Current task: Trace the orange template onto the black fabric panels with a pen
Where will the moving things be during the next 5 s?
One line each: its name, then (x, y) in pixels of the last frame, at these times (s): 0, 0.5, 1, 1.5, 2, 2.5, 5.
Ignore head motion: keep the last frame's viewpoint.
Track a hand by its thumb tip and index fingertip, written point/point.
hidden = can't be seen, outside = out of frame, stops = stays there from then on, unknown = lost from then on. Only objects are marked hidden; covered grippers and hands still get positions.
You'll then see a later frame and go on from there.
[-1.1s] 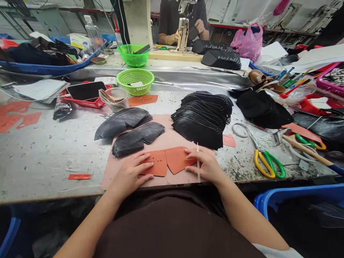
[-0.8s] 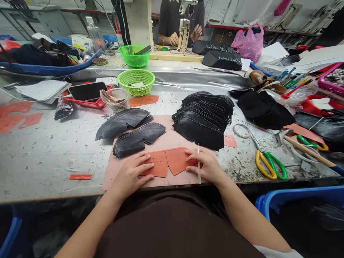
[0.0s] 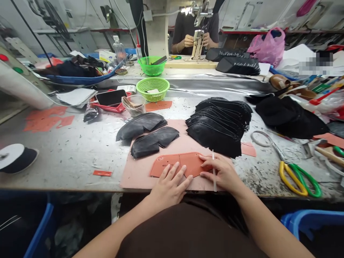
orange template: (180, 164) (179, 161) (179, 162) (179, 162) (180, 165) (182, 165) (206, 135)
white marking pen: (214, 171) (229, 151) (212, 146) (210, 145) (169, 157) (165, 153) (233, 158)
left hand: (187, 190)/(192, 177) (184, 183)/(190, 174) (184, 184)/(190, 174) (185, 184)/(191, 175) stops
right hand: (201, 172)/(203, 168) (214, 148)/(205, 150) (202, 147)/(201, 153) (199, 147)/(198, 153) (167, 154)/(167, 158) (161, 155)/(162, 159) (222, 147)/(224, 150)

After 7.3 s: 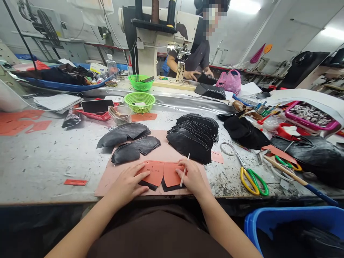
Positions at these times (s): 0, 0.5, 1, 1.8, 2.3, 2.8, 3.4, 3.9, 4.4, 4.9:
orange template: (163, 173) (162, 174) (161, 173) (161, 172) (161, 172) (161, 173) (160, 175) (161, 174) (158, 174) (189, 139)
white marking pen: (184, 171) (190, 181) (189, 184) (195, 167) (190, 157) (184, 155) (146, 163) (146, 164) (173, 172) (204, 148)
left hand: (145, 185)/(149, 173) (145, 185)/(146, 176) (144, 182)/(149, 175) (166, 204)/(169, 185) (166, 204)/(169, 185) (166, 206)/(169, 187) (165, 208)/(169, 186) (166, 209)/(169, 186) (161, 205)/(165, 185) (127, 160)/(127, 152)
right hand: (178, 169)/(178, 167) (180, 182)/(180, 174) (179, 183)/(180, 178) (189, 161)/(183, 161) (180, 157)/(181, 162) (176, 157)/(176, 162) (142, 164)/(143, 169) (141, 164)/(142, 169) (166, 171)/(166, 169) (197, 147)/(200, 148)

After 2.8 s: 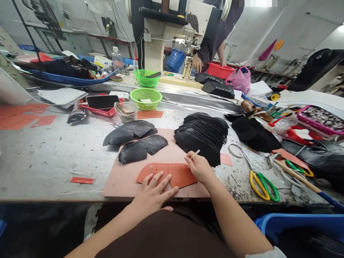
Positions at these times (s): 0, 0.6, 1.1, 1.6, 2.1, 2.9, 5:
orange template: (168, 173) (168, 175) (168, 175) (166, 174) (199, 139) (182, 160) hidden
white marking pen: (193, 156) (154, 163) (154, 163) (181, 173) (215, 149) (209, 158) hidden
thick stack of black panels: (202, 136) (202, 136) (202, 136) (202, 136) (202, 136) (202, 136) (200, 125)
left hand: (174, 208)/(176, 188) (173, 209)/(177, 187) (174, 211)/(177, 187) (169, 206)/(173, 186) (134, 158)/(134, 151) (159, 166)/(162, 157) (186, 132)/(201, 127)
right hand: (185, 158)/(185, 163) (150, 164)/(151, 169) (149, 163)/(150, 169) (174, 172)/(174, 169) (207, 148)/(210, 149) (201, 153)/(198, 154) (213, 119)/(209, 119)

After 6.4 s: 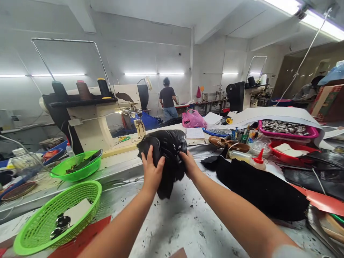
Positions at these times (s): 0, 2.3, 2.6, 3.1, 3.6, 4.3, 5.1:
thick stack of black panels: (165, 158) (151, 170) stops

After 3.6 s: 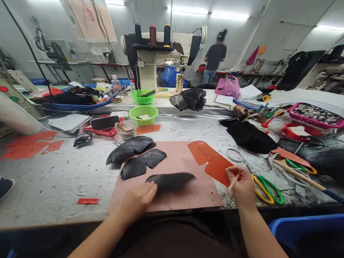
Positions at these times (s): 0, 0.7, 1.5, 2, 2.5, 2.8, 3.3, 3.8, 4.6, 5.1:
orange template: (210, 160) (173, 187) (173, 186) (172, 184) (173, 184) (170, 184) (171, 185) (173, 190) (169, 180) (168, 182)
white marking pen: (234, 182) (201, 197) (200, 199) (197, 175) (195, 174) (194, 176) (192, 179) (190, 183) (186, 171) (196, 186)
black notched fabric panel: (170, 181) hidden hidden hidden hidden hidden hidden hidden (191, 154) (191, 154)
black notched fabric panel: (143, 163) (143, 163) (143, 163) (143, 163) (143, 163) (143, 163) (143, 163) (145, 160) (162, 195) hidden
left hand: (147, 188)/(154, 186) (158, 197)/(162, 189) (179, 220)/(181, 198) (177, 214)/(181, 197) (177, 213)/(180, 197) (177, 217)/(182, 197) (176, 217)/(182, 199) (140, 176)/(141, 171) (155, 195)/(158, 185) (155, 195)/(156, 188)
right hand: (225, 169)/(227, 169) (191, 199)/(190, 193) (192, 196)/(190, 195) (193, 172)/(193, 177) (190, 169)/(190, 174) (158, 174)/(157, 178) (154, 176)/(154, 181) (184, 191)/(186, 185) (179, 176)/(178, 170) (188, 188)/(185, 184)

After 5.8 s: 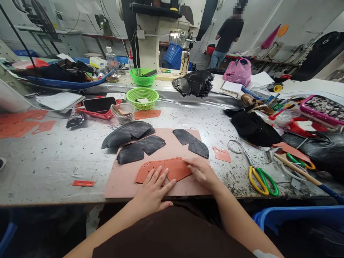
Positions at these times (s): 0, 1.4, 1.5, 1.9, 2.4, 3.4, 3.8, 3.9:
white marking pen: (195, 169) (150, 165) (149, 164) (148, 164) (181, 167) (182, 167) (189, 177) (189, 177)
black notched fabric panel: (141, 148) (141, 148) (141, 148) (141, 148) (140, 147) (160, 181) hidden hidden
left hand: (170, 204)/(175, 180) (170, 204)/(174, 181) (170, 204)/(175, 181) (169, 204)/(175, 181) (133, 161)/(133, 157) (148, 185)/(152, 173) (149, 185)/(152, 178) (149, 186)/(152, 178)
right hand: (188, 166)/(182, 163) (145, 162)/(145, 167) (144, 162)/(145, 167) (144, 164)/(144, 169) (177, 171)/(177, 166) (176, 164)/(175, 160) (181, 179)/(179, 174) (181, 179)/(179, 175)

